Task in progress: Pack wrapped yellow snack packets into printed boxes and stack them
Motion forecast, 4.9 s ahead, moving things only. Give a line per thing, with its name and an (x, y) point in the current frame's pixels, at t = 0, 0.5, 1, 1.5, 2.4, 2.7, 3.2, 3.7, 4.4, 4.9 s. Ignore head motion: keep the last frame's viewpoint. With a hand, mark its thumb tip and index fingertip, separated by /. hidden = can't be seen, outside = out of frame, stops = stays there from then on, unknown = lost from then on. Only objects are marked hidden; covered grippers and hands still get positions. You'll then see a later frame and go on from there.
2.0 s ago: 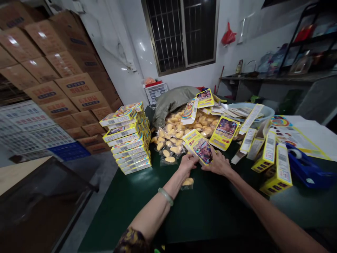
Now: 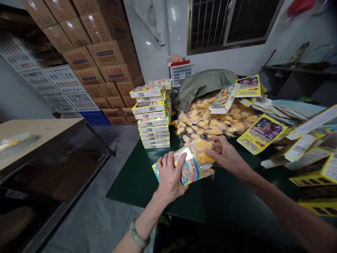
yellow printed snack box: (182, 167) (181, 173) (171, 168) (176, 168) (186, 175) (181, 177) (179, 178) (177, 174) (177, 177) (179, 179)
wrapped yellow snack packet: (209, 172) (212, 166) hidden hidden hidden hidden hidden hidden hidden hidden
wrapped yellow snack packet: hidden hidden (210, 147) (214, 157) hidden hidden hidden hidden hidden hidden
left hand: (185, 180)/(185, 153) (184, 186)/(186, 159) (177, 179)/(169, 156) (180, 179)/(173, 157) (172, 163)/(166, 155) (163, 166)/(160, 163) (162, 171)/(165, 166) (160, 169)/(157, 161) (169, 174)/(165, 169) (169, 178)/(173, 174)
right hand: (206, 150)/(208, 145) (207, 156)/(206, 152) (188, 161)/(183, 156) (215, 160)/(211, 159) (191, 167)/(180, 162) (203, 165)/(200, 161) (193, 176)/(188, 167) (189, 167)/(186, 163) (189, 169)/(186, 165) (193, 169)/(186, 169)

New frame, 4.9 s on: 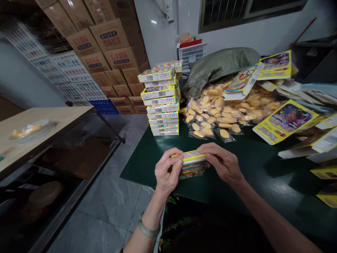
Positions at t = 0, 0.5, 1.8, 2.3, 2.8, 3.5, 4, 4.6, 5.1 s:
yellow printed snack box: (192, 163) (192, 160) hidden (186, 156) (196, 159) (195, 158) (193, 157) (192, 164) (191, 164)
left hand: (181, 162)/(185, 159) (194, 161)/(195, 156) unknown
right hand: (206, 155)/(199, 154) (213, 164)/(204, 155) outside outside (225, 170)/(230, 148) (191, 156)/(197, 150) (195, 159)/(204, 144) (194, 174)/(197, 167) (194, 172)/(199, 169)

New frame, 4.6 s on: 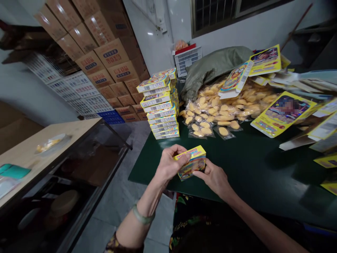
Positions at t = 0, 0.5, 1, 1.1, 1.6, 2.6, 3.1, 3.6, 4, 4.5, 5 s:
yellow printed snack box: (191, 162) (191, 162) (190, 162) (190, 162) (184, 161) (155, 74) stops
yellow printed snack box: (283, 114) (283, 114) (283, 114) (283, 114) (283, 114) (283, 114) (289, 104) (214, 128) (194, 153) (169, 149) (171, 152)
left hand: (194, 155)/(188, 156) (184, 149)/(189, 149) (186, 153)/(188, 159) (184, 150)/(187, 154) (170, 144)/(173, 134) unknown
right hand: (193, 171)/(197, 165) (194, 170)/(199, 167) (193, 170)/(199, 167) (193, 169)/(198, 166) (191, 153)/(193, 158) (228, 151)/(226, 149) (258, 117)/(252, 122) (221, 102)/(225, 105) (197, 141)/(199, 141) (194, 136)/(191, 128) (201, 130)/(199, 125)

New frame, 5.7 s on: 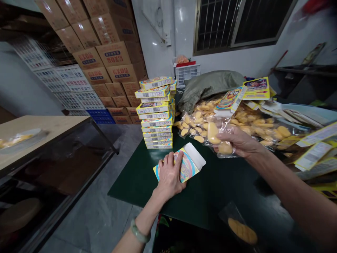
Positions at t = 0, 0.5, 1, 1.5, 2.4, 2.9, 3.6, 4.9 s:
yellow printed snack box: (183, 166) (184, 169) (187, 167) (185, 169) (192, 168) (187, 176) (186, 174) (193, 180)
handful of wrapped yellow snack packets: (219, 138) (203, 161) hidden hidden hidden hidden hidden hidden
wrapped yellow snack packet: (242, 230) (242, 230) (242, 230) (242, 230) (251, 209) hidden hidden hidden
wrapped yellow snack packet: hidden hidden (206, 138) (195, 156) hidden hidden hidden hidden
wrapped yellow snack packet: hidden hidden hidden hidden (219, 151) (219, 151) hidden (202, 163)
left hand: (183, 180)/(182, 153) (187, 182)/(188, 154) (195, 183)/(181, 153) (193, 179)/(183, 157) (197, 182)/(184, 160) (195, 185)/(188, 165) (191, 185)/(181, 165) (199, 192)/(194, 172)
right hand: (215, 138)/(212, 130) (201, 160)/(203, 158) (201, 127)/(202, 119) (196, 150)/(192, 150) (253, 213)/(245, 204) (203, 168)/(198, 166) unknown

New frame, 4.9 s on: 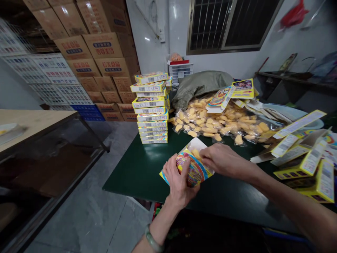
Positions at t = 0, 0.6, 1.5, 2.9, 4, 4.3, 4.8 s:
left hand: (194, 178)/(190, 160) (175, 161)/(166, 151) (172, 162)/(176, 160) (174, 164)/(181, 160) (190, 159)/(188, 152) stops
right hand: (204, 159)/(208, 165) (188, 161)/(185, 163) (198, 158)/(194, 155) (199, 166)/(194, 161) outside outside outside

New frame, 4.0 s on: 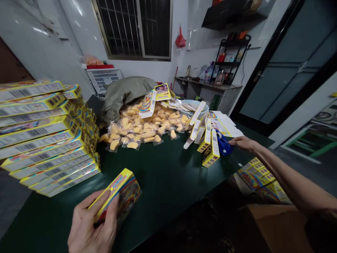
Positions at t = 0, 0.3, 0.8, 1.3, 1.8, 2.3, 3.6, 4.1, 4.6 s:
yellow printed snack box: (118, 197) (119, 197) (120, 197) (114, 205) (112, 203) (110, 203) (13, 202) (7, 117) (9, 124)
left hand: (115, 197)/(108, 192) (116, 197)/(108, 192) (115, 196)/(109, 190) (112, 207)/(109, 205) (111, 209)/(98, 210) (109, 211)/(112, 192) outside outside outside
right hand: (229, 141)/(232, 143) (229, 140)/(231, 142) (230, 147)/(231, 152) (165, 186)/(169, 159) (106, 207)/(128, 164) (103, 207)/(118, 182) (124, 212)/(124, 202) unknown

